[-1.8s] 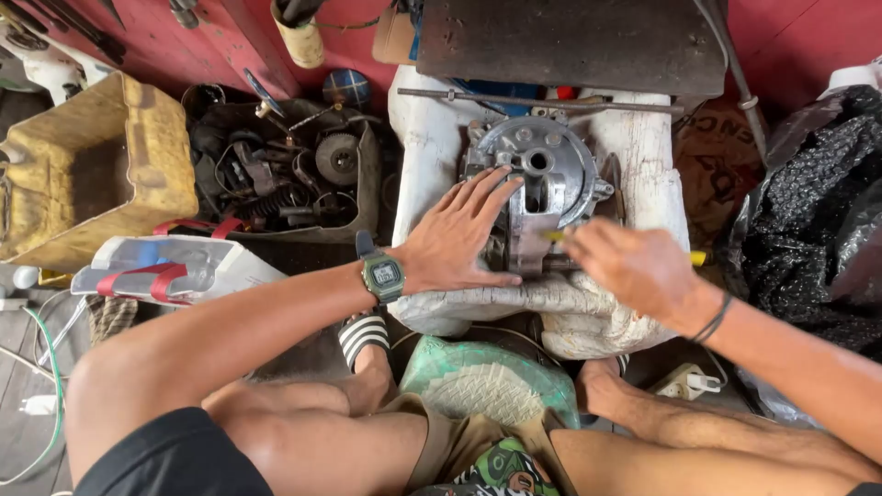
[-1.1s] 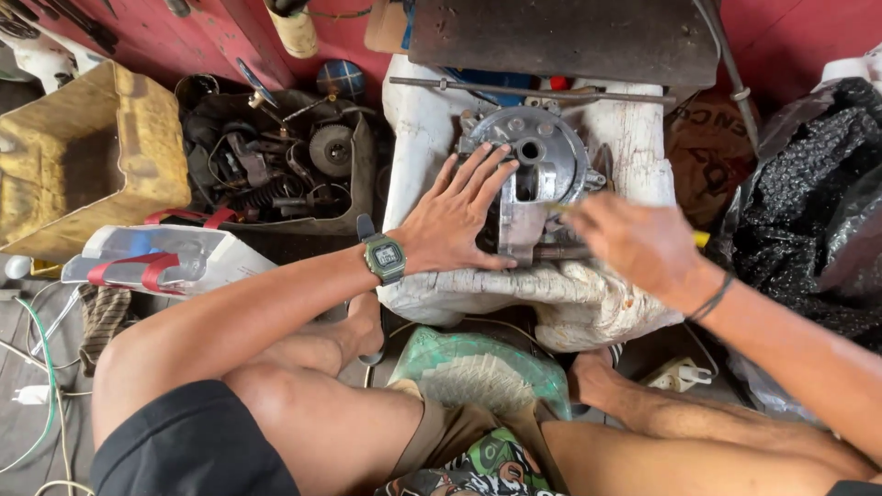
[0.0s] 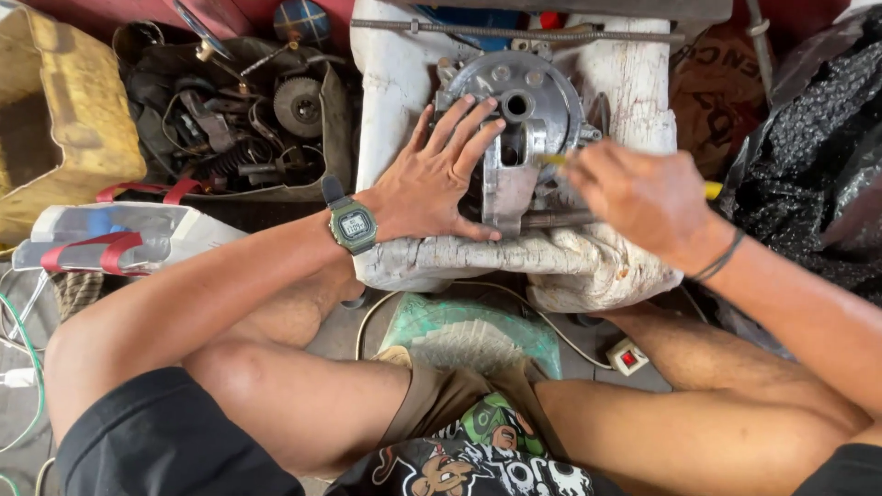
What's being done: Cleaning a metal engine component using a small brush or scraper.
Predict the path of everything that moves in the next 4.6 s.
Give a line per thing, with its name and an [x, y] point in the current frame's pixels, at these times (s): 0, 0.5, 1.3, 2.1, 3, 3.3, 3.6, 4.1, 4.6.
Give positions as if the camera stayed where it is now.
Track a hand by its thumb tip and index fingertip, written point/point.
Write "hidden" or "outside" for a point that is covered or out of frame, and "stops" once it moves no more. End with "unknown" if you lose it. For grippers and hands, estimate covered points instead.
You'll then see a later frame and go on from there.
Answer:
yellow-handled scraper: [631, 175] [617, 181] [599, 199] [592, 212] [603, 182] [617, 136] [621, 99] [605, 98] [585, 109]
right hand: [569, 180]/[588, 156] [561, 203]/[573, 166] [546, 217]/[557, 191] [541, 227]/[554, 211] [540, 176]/[564, 181] [546, 174]/[565, 147] [545, 154]/[573, 123] [533, 172]/[561, 131] [518, 197]/[561, 148]

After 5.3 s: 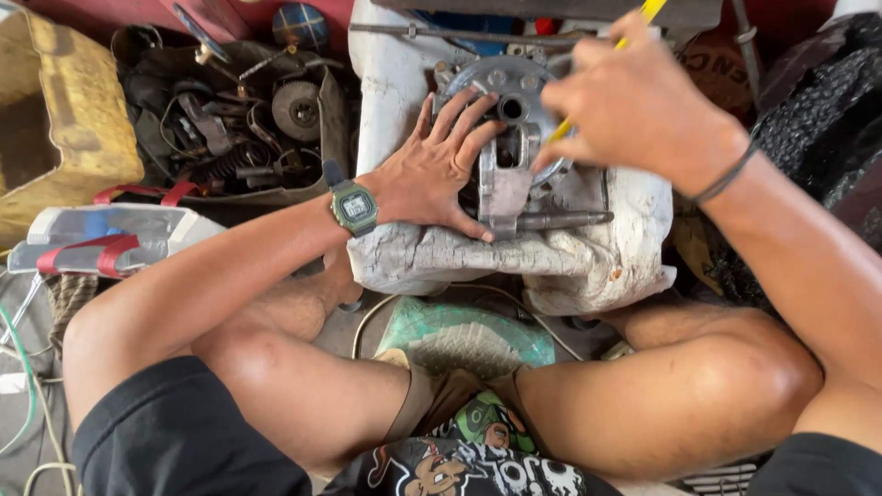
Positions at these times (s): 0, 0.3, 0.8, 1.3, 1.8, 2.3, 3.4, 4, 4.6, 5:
yellow-handled scraper: [601, 74] [578, 79] [584, 62] [571, 76] [564, 74] [569, 71] [577, 79] [593, 75] [588, 122] [607, 103]
right hand: [533, 162]/[578, 110] [535, 182]/[555, 129] [538, 165]/[565, 109] [538, 171]/[556, 99] [536, 165]/[563, 101] [536, 181]/[547, 106] [530, 176]/[553, 119] [532, 162]/[553, 102] [523, 197]/[546, 144] [530, 168]/[567, 124]

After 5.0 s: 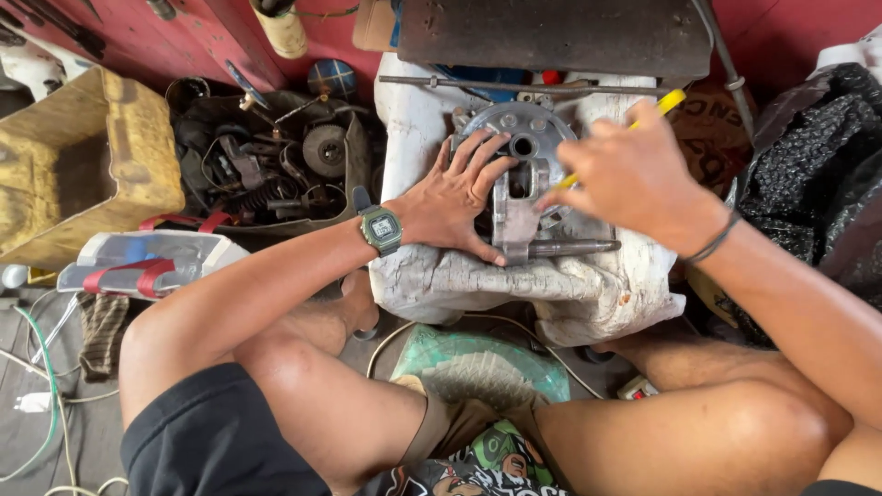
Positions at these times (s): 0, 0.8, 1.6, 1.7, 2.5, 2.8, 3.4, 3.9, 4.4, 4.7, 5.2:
yellow-handled scraper: [616, 143] [603, 160] [609, 188] [581, 232] [584, 237] [606, 207] [608, 206] [601, 209] [601, 204] [606, 206] [611, 209]
right hand: [544, 201]/[579, 161] [531, 221]/[562, 182] [549, 234]/[572, 203] [522, 264]/[542, 235] [538, 261]/[545, 233] [541, 223]/[560, 211] [541, 209]/[572, 200] [540, 215]/[553, 199] [541, 205]/[560, 190] [542, 205]/[561, 199] [550, 202]/[569, 200]

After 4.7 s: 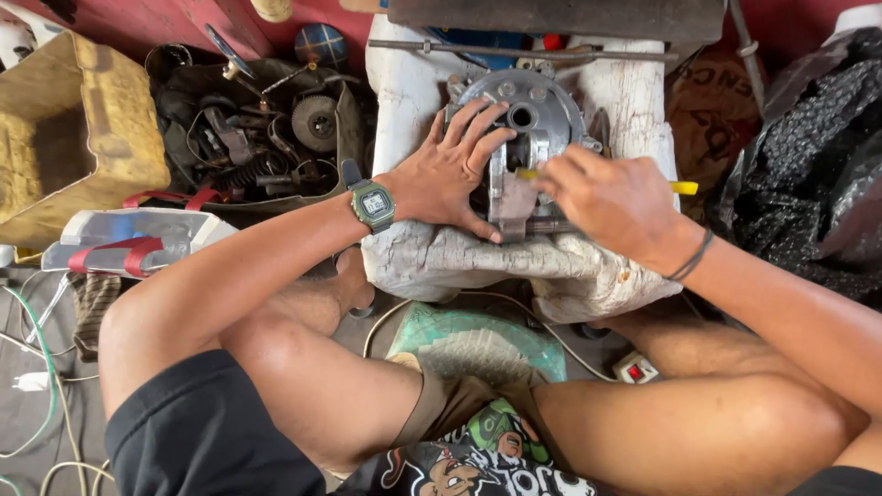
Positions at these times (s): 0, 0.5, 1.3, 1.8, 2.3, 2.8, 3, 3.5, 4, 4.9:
yellow-handled scraper: [606, 180] [611, 183] [584, 173] [590, 153] [581, 165] [562, 200] [566, 198] [574, 183] [578, 186] [561, 221]
left hand: [499, 241]/[512, 129] [498, 241]/[513, 129] [542, 190]/[548, 132] [528, 169]/[526, 147] [502, 177]/[517, 132] [500, 233]/[501, 103] [511, 230]/[498, 106] [504, 221]/[502, 102] [502, 227]/[512, 111] [495, 244]/[519, 119]
right hand: [541, 180]/[561, 174] [549, 176]/[568, 174] [571, 179]/[576, 200] [600, 157]/[600, 161] [591, 175]/[587, 157] [573, 206]/[580, 203] [570, 201]/[574, 188] [581, 182]/[590, 186] [586, 192]/[585, 172] [564, 226]/[563, 205]

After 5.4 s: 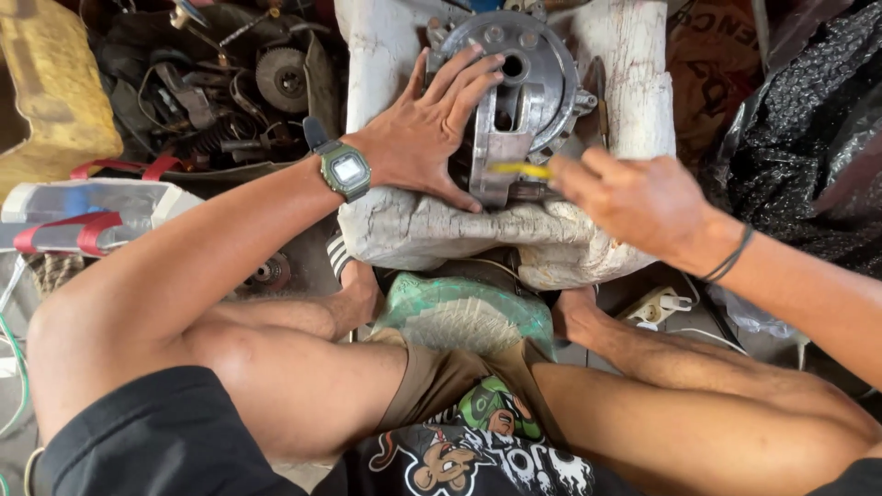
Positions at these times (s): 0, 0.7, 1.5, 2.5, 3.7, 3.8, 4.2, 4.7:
yellow-handled scraper: [554, 174] [546, 185] [550, 182] [548, 184] [576, 140] [555, 181] [563, 151] [562, 170]
right hand: [557, 174]/[559, 152] [556, 187]/[551, 167] [554, 209]/[559, 168] [582, 205]/[560, 173] [583, 157]/[584, 128] [572, 205]/[569, 181] [584, 181]/[587, 143] [577, 200]/[574, 150]

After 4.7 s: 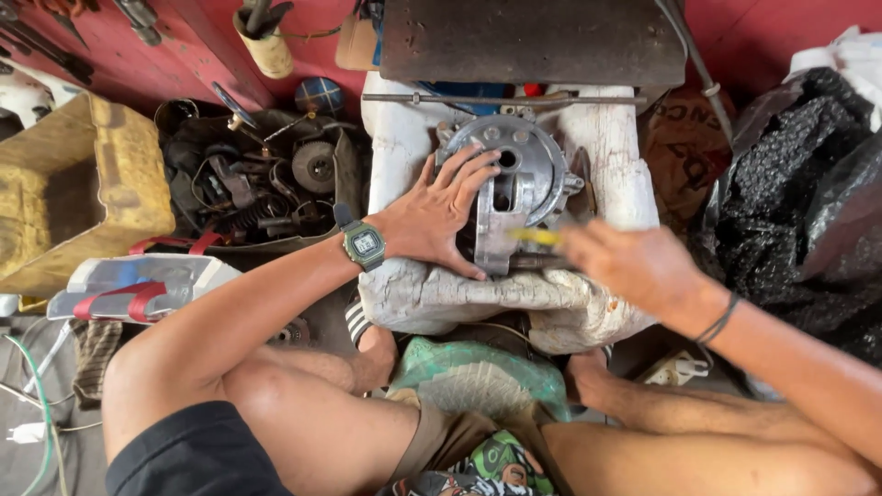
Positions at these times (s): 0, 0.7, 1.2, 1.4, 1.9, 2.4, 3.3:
yellow-handled scraper: [562, 240] [550, 256] [552, 253] [565, 228] [569, 220] [563, 228] [553, 253]
right hand: [578, 266]/[573, 222] [574, 278]/[561, 253] [551, 265]/[547, 237] [568, 262]/[573, 219] [577, 236]/[580, 211] [567, 256]/[581, 227] [565, 274]/[563, 248]

